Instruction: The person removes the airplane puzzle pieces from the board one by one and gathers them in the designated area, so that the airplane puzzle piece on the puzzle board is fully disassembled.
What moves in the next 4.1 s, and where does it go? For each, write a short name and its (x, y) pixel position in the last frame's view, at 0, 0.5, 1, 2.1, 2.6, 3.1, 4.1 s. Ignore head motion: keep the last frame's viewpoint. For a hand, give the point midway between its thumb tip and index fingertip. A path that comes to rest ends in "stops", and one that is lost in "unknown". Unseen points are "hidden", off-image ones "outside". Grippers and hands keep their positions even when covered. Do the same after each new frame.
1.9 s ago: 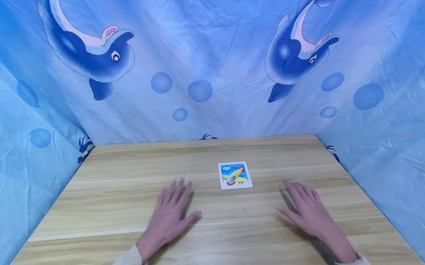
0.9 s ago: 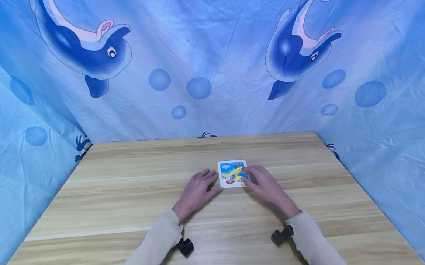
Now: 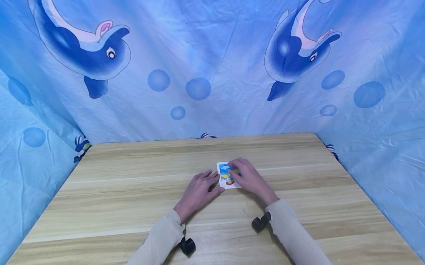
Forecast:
blue puzzle piece with white cloud: (224, 168) (224, 168) (222, 168) (223, 166) (224, 166) (223, 166) (244, 164)
right hand: (224, 170) (219, 167) (218, 166) (216, 165) (217, 167) (217, 166) (239, 164)

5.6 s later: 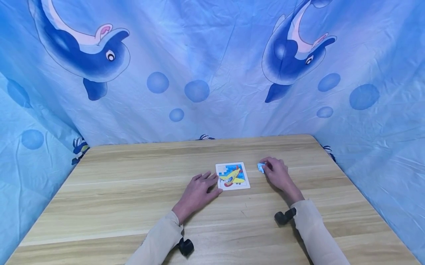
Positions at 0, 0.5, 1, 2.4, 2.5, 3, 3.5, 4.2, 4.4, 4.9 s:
right hand: (259, 166) (259, 166) (254, 164) (224, 168) (224, 168) (224, 169) (223, 168) (223, 169) (224, 168) (227, 168)

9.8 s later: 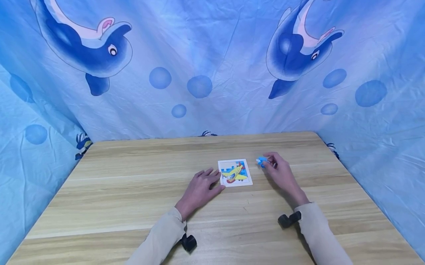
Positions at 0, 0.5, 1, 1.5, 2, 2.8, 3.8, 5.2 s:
blue sky puzzle piece: (262, 160) (276, 162) (279, 163) stops
right hand: (261, 160) (277, 162) (280, 162) (281, 161) (281, 162) (281, 160) (238, 165) (234, 166)

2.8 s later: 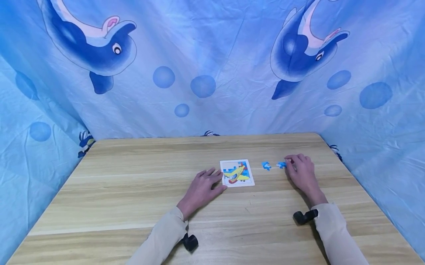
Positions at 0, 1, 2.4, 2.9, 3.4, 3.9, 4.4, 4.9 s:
right hand: (284, 161) (240, 166) (236, 167) stops

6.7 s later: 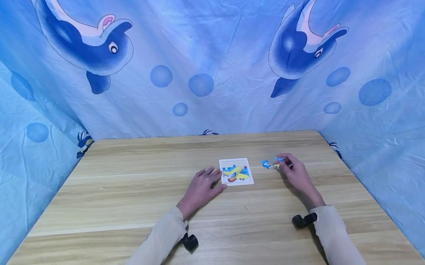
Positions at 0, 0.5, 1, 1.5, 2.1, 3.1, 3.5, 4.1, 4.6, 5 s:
puzzle piece with red airplane tail: (278, 162) (293, 163) (298, 164) stops
right hand: (277, 161) (292, 161) (298, 162) (298, 160) (297, 161) (251, 167) (234, 170) (226, 172) stops

